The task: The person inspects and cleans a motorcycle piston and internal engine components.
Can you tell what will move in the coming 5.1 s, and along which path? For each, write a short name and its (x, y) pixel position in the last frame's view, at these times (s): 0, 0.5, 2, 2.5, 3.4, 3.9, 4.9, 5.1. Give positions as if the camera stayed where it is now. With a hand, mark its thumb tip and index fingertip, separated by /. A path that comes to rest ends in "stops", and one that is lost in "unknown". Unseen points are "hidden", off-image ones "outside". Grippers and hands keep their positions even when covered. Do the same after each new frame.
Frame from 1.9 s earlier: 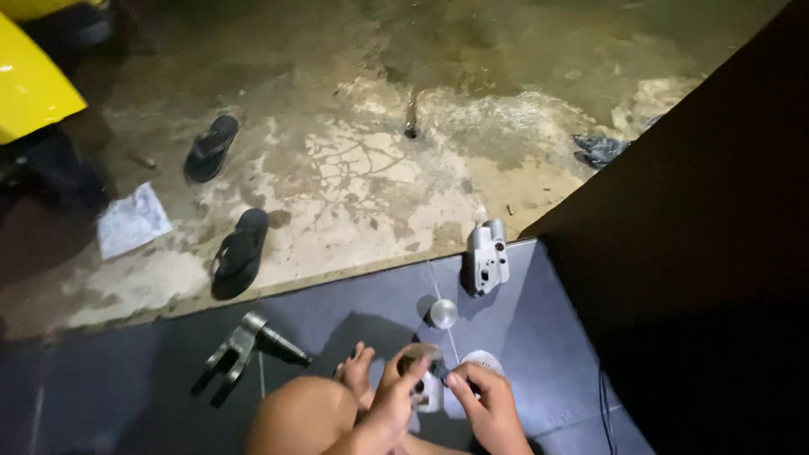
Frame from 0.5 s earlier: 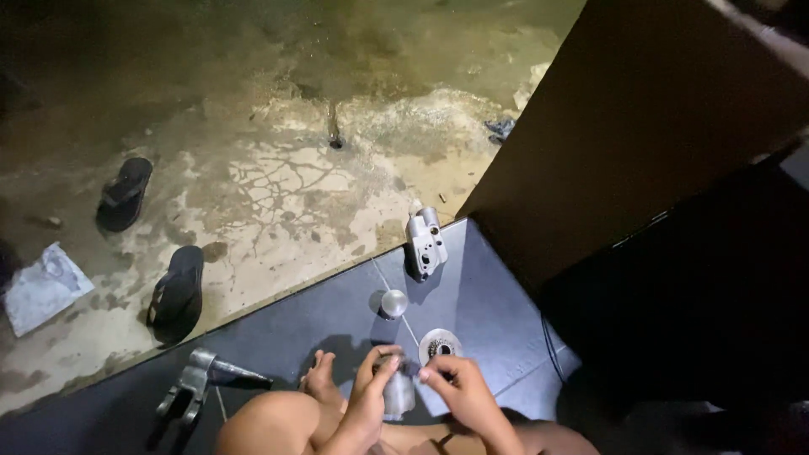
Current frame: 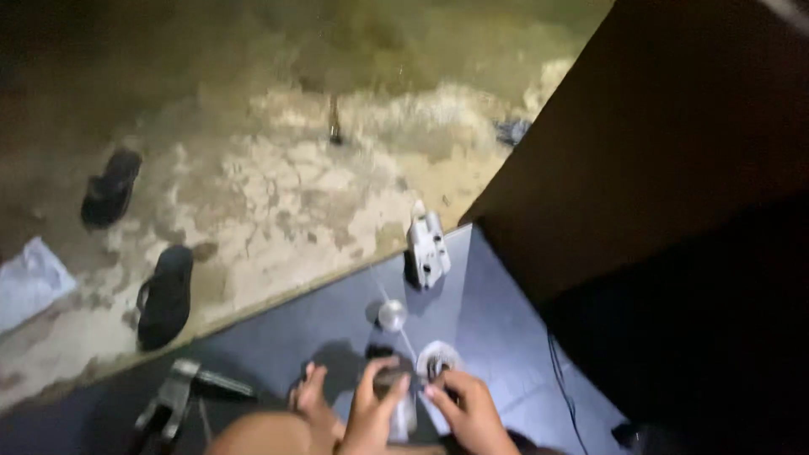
large silver piston: (397, 402) (402, 387) (405, 403) (402, 398) (401, 385) stops
small blue-handled brush: (432, 385) (436, 372) (435, 387) (435, 392) (452, 380) (449, 381) (441, 389) (439, 390)
left hand: (402, 378)/(397, 362) (400, 366)/(402, 362) (399, 366)/(406, 354) (408, 372)/(406, 362) (406, 361)/(404, 354) stops
right hand: (427, 392)/(439, 394) (433, 374)/(449, 382) (438, 388)/(447, 396) (433, 397)/(437, 396) (433, 386)/(440, 383) (428, 386)/(437, 382) (423, 392)/(432, 387) (421, 394)/(430, 391)

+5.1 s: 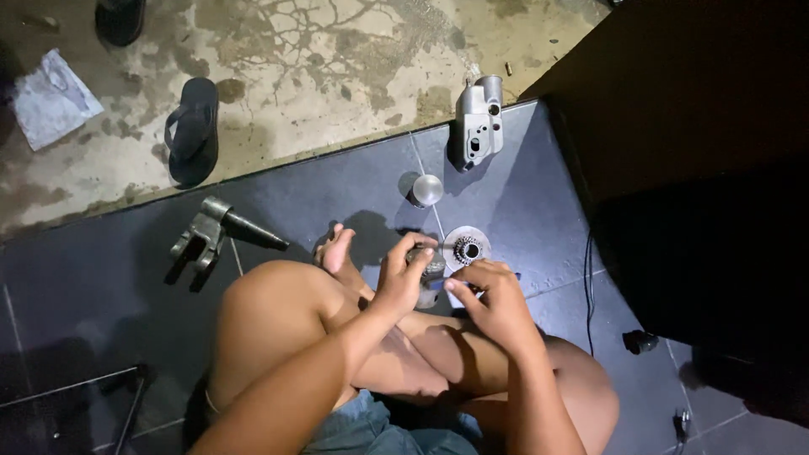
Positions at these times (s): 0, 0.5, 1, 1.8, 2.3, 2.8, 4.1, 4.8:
large silver piston: (427, 277) (429, 278) (425, 278) (424, 282) (423, 284) (422, 289) (426, 290) (426, 296)
small blue-handled brush: (468, 283) (491, 272) (474, 279) (468, 288) (480, 281) (472, 290) (452, 294) (447, 304)
left hand: (430, 252)/(433, 248) (433, 251)/(431, 246) (430, 251)/(433, 247) (421, 249)/(426, 250) (425, 257)/(426, 256) (429, 264)/(430, 261) (438, 268)/(436, 261) (435, 259)/(435, 257)
right hand: (448, 284)/(457, 283) (466, 270)/(477, 270) (448, 281)/(465, 281) (436, 292)/(460, 295) (450, 278)/(473, 286) (451, 286)/(472, 294) (454, 294)/(460, 306) (447, 306)/(460, 307)

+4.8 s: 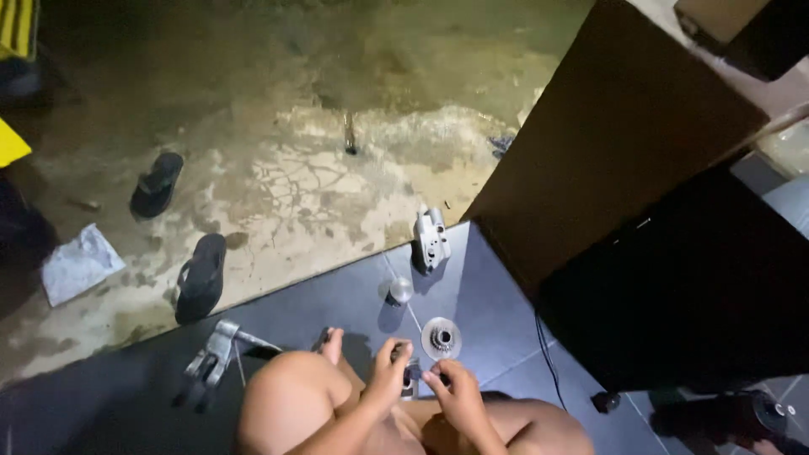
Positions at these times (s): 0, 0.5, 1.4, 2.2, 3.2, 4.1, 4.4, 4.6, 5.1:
large silver piston: (407, 374) (409, 365) (405, 363) (404, 363) (398, 362) (392, 355) (408, 356) (414, 354) (413, 360)
small blue-handled brush: (425, 374) (426, 372) (429, 357) (426, 358) (439, 363) (437, 355) (426, 352) (432, 353) (432, 356)
left hand: (410, 339)/(410, 339) (412, 344)/(410, 342) (420, 346)/(409, 336) (404, 330)/(406, 336) (395, 331)/(401, 328) (382, 329)/(390, 322) (402, 330)/(401, 321) (407, 329)/(408, 320) (413, 339)/(412, 324)
right hand: (425, 375)/(436, 375) (425, 373)/(434, 375) (423, 358)/(433, 364) (424, 360)/(435, 364) (419, 365)/(430, 365) (418, 353)/(428, 355) (424, 357)/(432, 361) (430, 357)/(438, 363) (431, 360)/(437, 360)

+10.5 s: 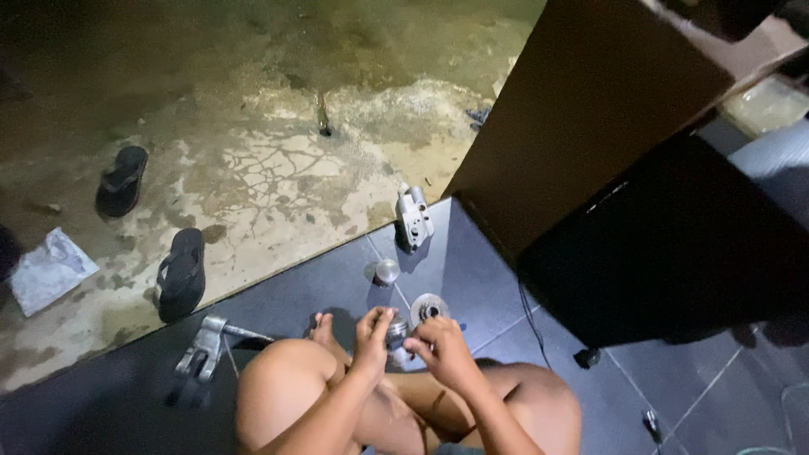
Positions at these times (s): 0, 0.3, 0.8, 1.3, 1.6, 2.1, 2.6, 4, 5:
right hand: (406, 343)/(419, 343) (407, 343)/(421, 342) (405, 346)/(417, 346) (409, 339)/(427, 343) (409, 341)/(422, 343) (410, 336)/(427, 340) (409, 341)/(420, 342) (413, 334)/(429, 338) (418, 328)/(435, 335)

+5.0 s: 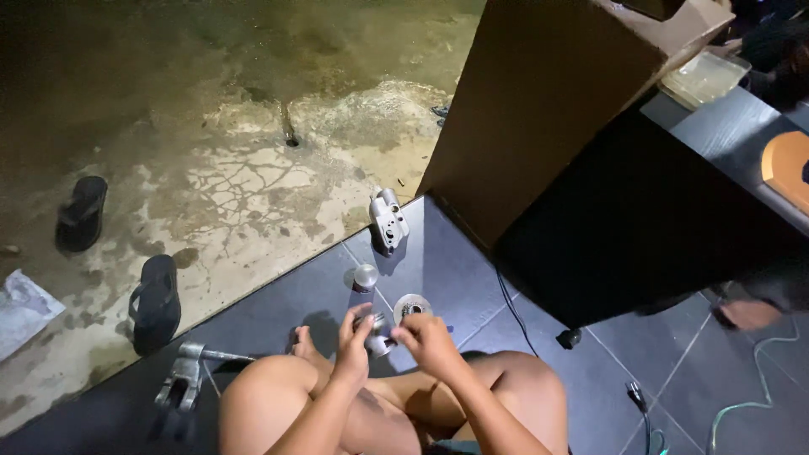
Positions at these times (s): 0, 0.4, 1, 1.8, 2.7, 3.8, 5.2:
left hand: (367, 320)/(369, 308) (363, 323)/(369, 305) (371, 317)/(375, 307) (374, 318)/(383, 312) (378, 314)/(385, 319) (391, 327)/(400, 313) (390, 317)/(388, 298)
right hand: (394, 329)/(412, 334) (387, 340)/(400, 340) (399, 326)/(411, 329) (403, 328)/(413, 330) (404, 333)/(419, 336) (420, 327)/(427, 330) (416, 332)/(422, 337)

